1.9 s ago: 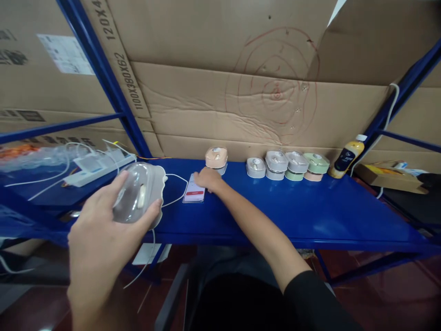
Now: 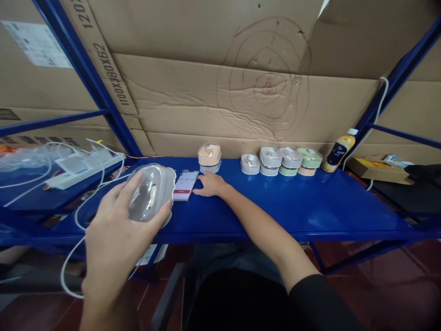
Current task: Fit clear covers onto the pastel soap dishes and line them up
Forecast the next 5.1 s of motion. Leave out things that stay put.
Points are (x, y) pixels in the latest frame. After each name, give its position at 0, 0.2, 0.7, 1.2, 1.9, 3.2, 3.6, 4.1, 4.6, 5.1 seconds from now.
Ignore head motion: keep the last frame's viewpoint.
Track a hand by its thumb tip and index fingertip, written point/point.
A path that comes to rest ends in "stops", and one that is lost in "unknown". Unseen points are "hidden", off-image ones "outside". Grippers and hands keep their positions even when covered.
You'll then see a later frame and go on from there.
grey soap dish: (151, 193) (175, 190) (257, 189) (255, 190) (252, 187) (234, 173) (241, 174) (250, 187) (252, 188) (257, 191)
clear soap dish cover: (149, 191) (174, 188) (257, 185) (255, 185) (274, 175) hidden (275, 179) (274, 173) (274, 172) (259, 185)
left hand: (168, 196)/(141, 172) (189, 196)/(171, 171) (248, 202)/(259, 177) (250, 206)/(251, 170) (246, 198)/(252, 186) (234, 180)/(232, 175) (238, 183)/(237, 174) (246, 198)/(249, 181) (248, 200)/(251, 177) (254, 205)/(248, 168)
right hand: (193, 192)/(198, 182) (206, 189)/(208, 184) (264, 181)/(261, 170) (254, 203)/(251, 177) (269, 181)/(273, 175) unknown

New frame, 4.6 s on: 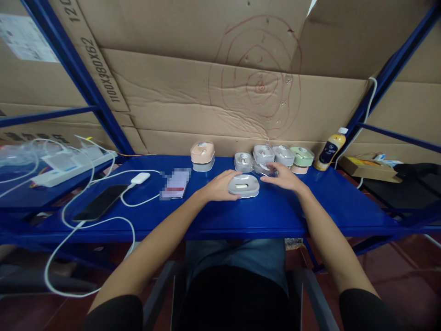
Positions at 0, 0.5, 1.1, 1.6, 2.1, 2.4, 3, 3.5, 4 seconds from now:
grey soap dish: (243, 186) (249, 188) (248, 186) (234, 161) (243, 152) stops
clear soap dish cover: (265, 169) (250, 182) (248, 182) (234, 158) (243, 149) stops
peach soap dish: (203, 152) (203, 152) (203, 152) (203, 152) (203, 152) (203, 152) (205, 151) (228, 159) (248, 188)
clear soap dish cover: (203, 148) (203, 148) (203, 148) (203, 148) (203, 148) (203, 148) (206, 148) (228, 155) (248, 184)
left hand: (240, 198)/(244, 174) (246, 202)/(241, 166) (246, 200)/(246, 174) (234, 170)/(223, 153) (251, 153)/(234, 148) (252, 147)/(240, 148) (215, 156)/(196, 143) (228, 169)/(221, 150) (245, 203)/(249, 170)
right hand: (260, 179)/(264, 166) (252, 196)/(250, 174) (250, 199)/(248, 176) (260, 175)/(262, 164) (270, 160)/(267, 168) (269, 162)/(266, 172) (269, 162)/(264, 173) (263, 167)/(261, 167) (247, 203)/(243, 170)

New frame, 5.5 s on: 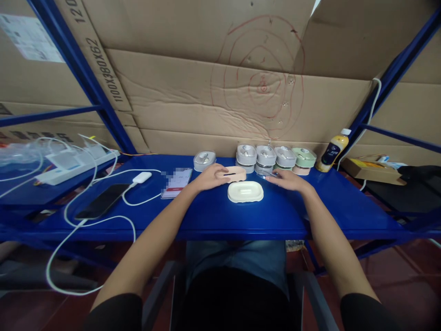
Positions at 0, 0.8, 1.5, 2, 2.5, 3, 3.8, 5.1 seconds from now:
peach soap dish: (233, 174) (249, 190) (251, 189) (251, 189) (228, 180) (223, 172) (226, 163) (226, 163)
clear soap dish cover: (267, 173) (271, 173) (254, 182) (252, 185) (228, 177) (223, 169) (226, 159) (226, 159)
grey soap dish: (204, 161) (204, 161) (204, 161) (204, 161) (204, 161) (204, 161) (204, 161) (224, 182)
clear soap dish cover: (204, 157) (204, 157) (204, 157) (204, 157) (204, 157) (204, 157) (204, 157) (224, 179)
left hand: (229, 181)/(228, 174) (241, 202)/(249, 186) (246, 206)/(243, 169) (246, 206)/(245, 172) (224, 195)/(221, 173) (231, 184)/(212, 169) (225, 174)/(217, 159) (226, 191)/(222, 174)
right hand: (264, 179)/(268, 177) (264, 173)/(267, 173) (254, 195)/(251, 175) (250, 199)/(245, 178) (256, 182)/(255, 168) (257, 176)/(258, 182) (257, 178)/(258, 184) (253, 185)/(254, 179)

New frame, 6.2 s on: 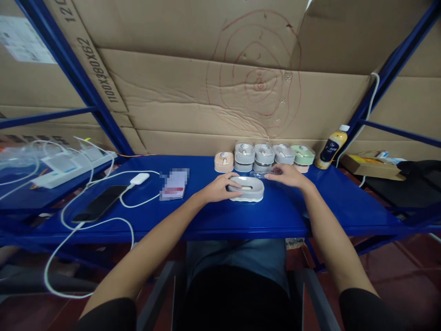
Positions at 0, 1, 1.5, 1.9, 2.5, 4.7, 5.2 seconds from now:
white and red card packet: (174, 184) (174, 184) (174, 184) (174, 184) (174, 184) (178, 181) (185, 165)
grey soap dish: (246, 188) (246, 189) (246, 190) (247, 187) (227, 157) (217, 153) (217, 153)
clear soap dish cover: (265, 172) (269, 160) (264, 169) (247, 184) (227, 153) (217, 149) (217, 149)
left hand: (242, 194)/(243, 190) (241, 192)/(243, 188) (242, 204)/(243, 174) (243, 202)/(241, 171) (227, 166)/(214, 150) (186, 193)/(157, 181) (190, 176)/(169, 163)
right hand: (264, 176)/(270, 174) (274, 158)/(272, 163) (260, 177)/(262, 166) (249, 199)/(246, 176) (268, 160)/(263, 163) (311, 148)/(303, 152) (310, 149)/(302, 152)

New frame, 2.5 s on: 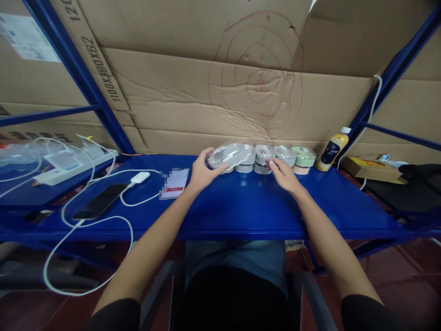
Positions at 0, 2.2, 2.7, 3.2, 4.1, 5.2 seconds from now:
white and red card packet: (174, 183) (178, 181) (186, 165) (186, 163) (183, 166) (183, 166)
grey soap dish: (227, 157) (218, 153) (218, 153) (218, 153) (215, 150) (241, 186)
clear soap dish cover: (227, 154) (218, 149) (218, 149) (218, 149) (215, 146) (268, 171)
left hand: (227, 166)/(215, 151) (186, 193)/(157, 181) (190, 176)/(169, 163) (189, 172)/(168, 160) (220, 158)/(205, 143) (236, 199)/(243, 177)
right hand: (269, 162)/(263, 165) (312, 150)/(304, 154) (310, 151)/(303, 154) unknown

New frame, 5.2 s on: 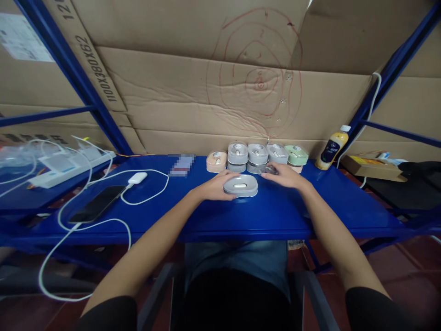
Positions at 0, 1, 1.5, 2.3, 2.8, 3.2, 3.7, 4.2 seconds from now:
grey soap dish: (240, 186) (229, 175) (231, 174) (244, 186) (246, 187) (246, 187) (238, 183) (236, 185)
clear soap dish cover: (267, 170) (270, 181) (270, 180) (272, 179) (247, 183) (246, 183) (238, 179) (236, 180)
left hand: (236, 199)/(243, 176) (227, 182)/(226, 179) (228, 183)/(227, 179) (241, 200)/(242, 173) (248, 204)/(242, 166) (248, 204)/(246, 171) (236, 195)/(235, 169) (220, 174)/(220, 159)
right hand: (260, 177)/(262, 168) (266, 192)/(264, 175) (267, 192)/(264, 175) (265, 188)/(266, 175) (242, 197)/(239, 175) (241, 197)/(239, 175) (255, 170)/(252, 177) (248, 183)/(247, 169)

